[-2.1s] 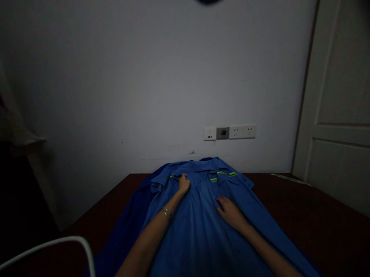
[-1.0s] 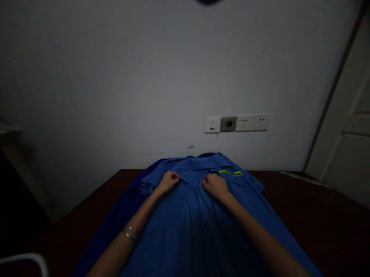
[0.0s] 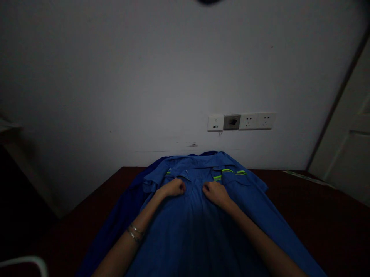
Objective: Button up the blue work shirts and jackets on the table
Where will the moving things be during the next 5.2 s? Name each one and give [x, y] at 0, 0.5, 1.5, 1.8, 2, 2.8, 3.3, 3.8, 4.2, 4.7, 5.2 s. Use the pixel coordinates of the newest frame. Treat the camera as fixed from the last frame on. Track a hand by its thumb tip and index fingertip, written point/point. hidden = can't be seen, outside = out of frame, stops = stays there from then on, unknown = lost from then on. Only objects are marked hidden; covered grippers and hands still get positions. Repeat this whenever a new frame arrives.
light blue work shirt: [200, 214] [199, 208] [202, 204] [203, 204] [202, 203] [201, 204] [200, 205] [199, 205] stops
left hand: [181, 192]/[185, 193] [179, 187]/[183, 189] [171, 171]/[172, 172] [169, 169]/[171, 171] [178, 171]/[180, 170] [185, 174]/[186, 167] [184, 173]/[186, 173] [182, 172]/[185, 170] [185, 173]/[187, 167] [185, 171]/[186, 170] [186, 173]/[187, 173]
right hand: [205, 187]/[206, 190] [205, 188]/[206, 191] [188, 178]/[186, 177] [189, 174]/[187, 175] [188, 172]/[188, 175] [185, 170]/[185, 172] [188, 166]/[186, 161] [187, 170]/[185, 167] [189, 169]/[187, 167] [189, 170]/[186, 169] [196, 171]/[193, 168]

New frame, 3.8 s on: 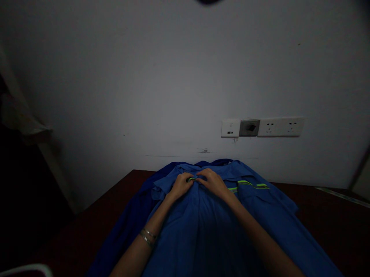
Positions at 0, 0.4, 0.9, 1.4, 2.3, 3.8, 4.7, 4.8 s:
light blue work shirt: [212, 219] [212, 221] [210, 220] [209, 219] [207, 219] [206, 222] [205, 225] [206, 226]
left hand: [193, 180]/[196, 178] [196, 181]/[198, 176] [196, 180]/[197, 179] [197, 182]/[198, 182] [198, 183]/[199, 183] [199, 181]/[200, 181] [203, 183]/[206, 178] [203, 183]/[206, 180]
right hand: [198, 179]/[196, 175] [200, 178]/[198, 175] [200, 178]/[197, 177] [208, 181]/[205, 177] [229, 181]/[227, 182] [230, 190]/[220, 188] [215, 198]/[213, 196] [215, 197]/[213, 195]

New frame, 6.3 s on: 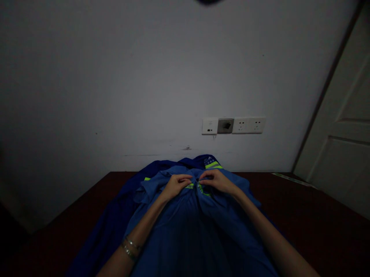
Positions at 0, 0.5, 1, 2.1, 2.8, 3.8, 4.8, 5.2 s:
left hand: [192, 183]/[193, 178] [193, 184]/[194, 185] [192, 181]/[192, 182] [195, 184]/[195, 185] [195, 185]/[196, 182] [192, 177]/[191, 177] [189, 175]/[189, 174] [192, 177]/[194, 175]
right hand: [200, 182]/[199, 182] [196, 183]/[194, 182] [201, 187]/[197, 184] [196, 184]/[194, 184] [197, 183]/[195, 182] [207, 178]/[204, 181] [199, 171]/[197, 167] [200, 177]/[197, 171]

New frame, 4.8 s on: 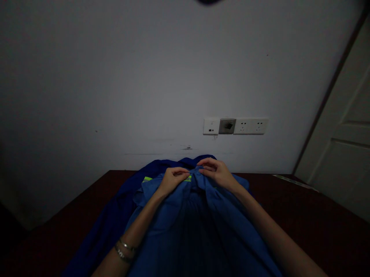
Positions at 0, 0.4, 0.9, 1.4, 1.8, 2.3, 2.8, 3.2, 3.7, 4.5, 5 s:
left hand: [190, 175]/[190, 174] [193, 177]/[195, 175] [196, 180]/[198, 181] [196, 182]/[199, 182] [197, 181]/[195, 181] [198, 182]/[195, 182] [199, 186]/[196, 181] [203, 189]/[195, 181] [203, 188]/[195, 182] [195, 181]/[187, 175] [197, 181]/[191, 172]
right hand: [200, 171]/[198, 167] [201, 177]/[197, 171] [203, 180]/[200, 176] [202, 181]/[198, 177] [200, 180]/[197, 177] [204, 183]/[197, 178] [199, 185]/[196, 180] [200, 184]/[198, 182] [200, 181]/[198, 180] stops

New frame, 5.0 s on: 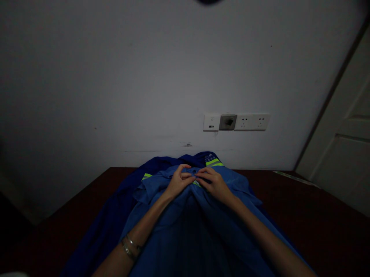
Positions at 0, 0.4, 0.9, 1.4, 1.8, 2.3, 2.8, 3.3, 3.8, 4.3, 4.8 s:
left hand: [196, 178]/[191, 169] [195, 175]/[191, 170] [196, 177]/[191, 173] [197, 178]/[192, 173] [197, 178]/[191, 172] [196, 178]/[191, 172] [195, 182]/[201, 175] [195, 182]/[199, 182] [194, 182]/[196, 184] [192, 178]/[196, 182] [196, 181]/[198, 181]
right hand: [198, 180]/[194, 176] [199, 181]/[195, 177] [199, 184]/[196, 179] [200, 184]/[196, 179] [200, 182]/[197, 181] [200, 182]/[198, 181] [200, 182]/[198, 182] [200, 184]/[198, 183] [200, 185]/[197, 184] stops

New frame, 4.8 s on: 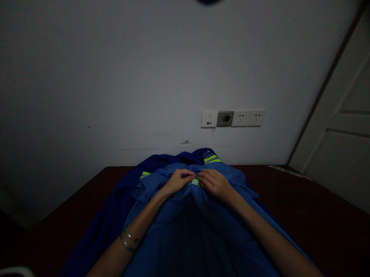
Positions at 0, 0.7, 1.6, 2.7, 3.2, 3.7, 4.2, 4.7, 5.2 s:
light blue work shirt: [190, 213] [191, 212] [192, 219] [192, 228] [193, 223] [193, 220] [193, 222] stops
left hand: [195, 178]/[197, 177] [190, 170]/[190, 171] [186, 223]/[185, 223] [193, 233]/[189, 237] [192, 201]/[194, 187] [192, 192]/[194, 188] [186, 188]/[190, 187] [189, 192]/[193, 192] [195, 203]/[199, 203]
right hand: [201, 182]/[198, 180] [204, 176]/[203, 175] [203, 177]/[201, 175] [198, 204]/[197, 204] [199, 196]/[197, 195] [199, 196]/[196, 195] [202, 208]/[203, 200] [207, 194]/[205, 190] [211, 190]/[210, 189]

